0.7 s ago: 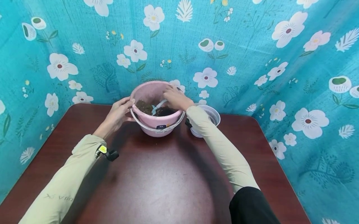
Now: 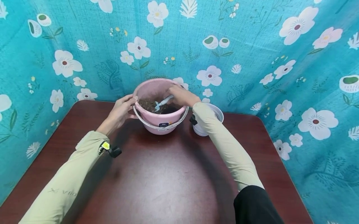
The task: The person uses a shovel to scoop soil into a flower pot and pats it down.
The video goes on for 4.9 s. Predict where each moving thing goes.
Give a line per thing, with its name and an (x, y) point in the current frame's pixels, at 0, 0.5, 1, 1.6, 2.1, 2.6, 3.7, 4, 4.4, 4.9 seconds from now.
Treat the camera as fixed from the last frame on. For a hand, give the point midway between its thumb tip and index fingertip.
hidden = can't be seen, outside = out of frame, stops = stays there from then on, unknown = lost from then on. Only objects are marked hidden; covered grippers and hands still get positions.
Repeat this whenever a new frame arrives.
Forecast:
small light blue garden shovel: (160, 104) (161, 102) (164, 98) (172, 95) (179, 92) (196, 94) (224, 103) (226, 105) (226, 100) (221, 94)
right hand: (169, 102) (171, 101) (173, 96) (181, 94) (190, 92) (207, 95) (236, 104) (238, 103) (239, 97) (237, 92)

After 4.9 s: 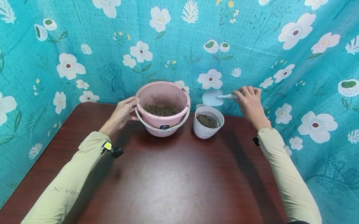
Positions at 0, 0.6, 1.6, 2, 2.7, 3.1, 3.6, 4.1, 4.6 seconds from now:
small light blue garden shovel: (222, 96) (201, 86) (167, 103) (168, 104) (162, 109) (161, 109) (162, 110) (162, 110) (163, 106)
right hand: (237, 95) (215, 83) (174, 97) (174, 98) (170, 102) (169, 106) (166, 106) (168, 108) (173, 104)

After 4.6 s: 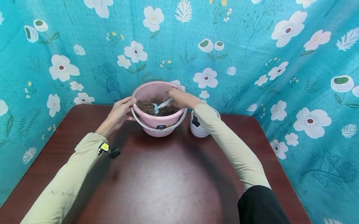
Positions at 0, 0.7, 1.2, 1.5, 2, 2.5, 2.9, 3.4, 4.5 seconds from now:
small light blue garden shovel: (159, 106) (167, 99) (171, 97) (176, 96) (189, 95) (202, 98) (213, 103) (219, 107) (215, 95)
right hand: (169, 104) (178, 97) (182, 95) (185, 95) (200, 95) (215, 99) (224, 103) (230, 107) (232, 92)

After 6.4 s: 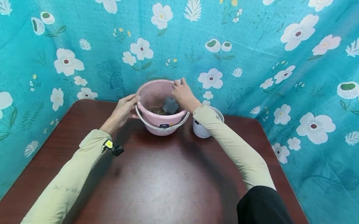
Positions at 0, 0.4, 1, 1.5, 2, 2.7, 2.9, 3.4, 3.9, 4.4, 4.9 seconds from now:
small light blue garden shovel: (173, 101) (168, 110) (167, 113) (164, 112) (163, 111) (164, 107) (165, 103) (171, 97) (177, 95) (187, 95) (201, 97)
right hand: (178, 94) (177, 102) (174, 111) (171, 111) (171, 108) (174, 104) (176, 101) (183, 97) (188, 95) (198, 96) (212, 98)

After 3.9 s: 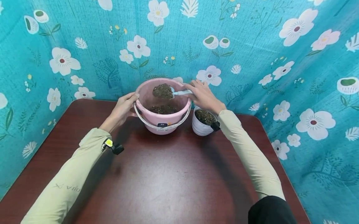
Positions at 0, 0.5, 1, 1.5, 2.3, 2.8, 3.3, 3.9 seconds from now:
small light blue garden shovel: (175, 93) (185, 93) (199, 94) (214, 95) (225, 103) (224, 102) (222, 103) (216, 89)
right hand: (186, 92) (197, 94) (211, 95) (226, 96) (238, 103) (238, 99) (237, 97) (233, 83)

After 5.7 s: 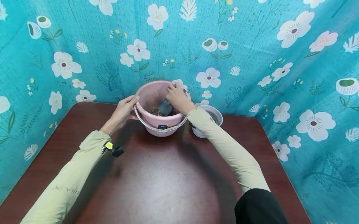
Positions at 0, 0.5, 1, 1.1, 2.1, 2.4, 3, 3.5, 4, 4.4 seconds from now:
small light blue garden shovel: (168, 104) (163, 112) (161, 110) (160, 110) (164, 102) (167, 100) (182, 95) (201, 96) (216, 101) (222, 107)
right hand: (173, 99) (169, 110) (168, 107) (169, 106) (176, 100) (179, 98) (196, 95) (216, 95) (231, 101) (236, 106)

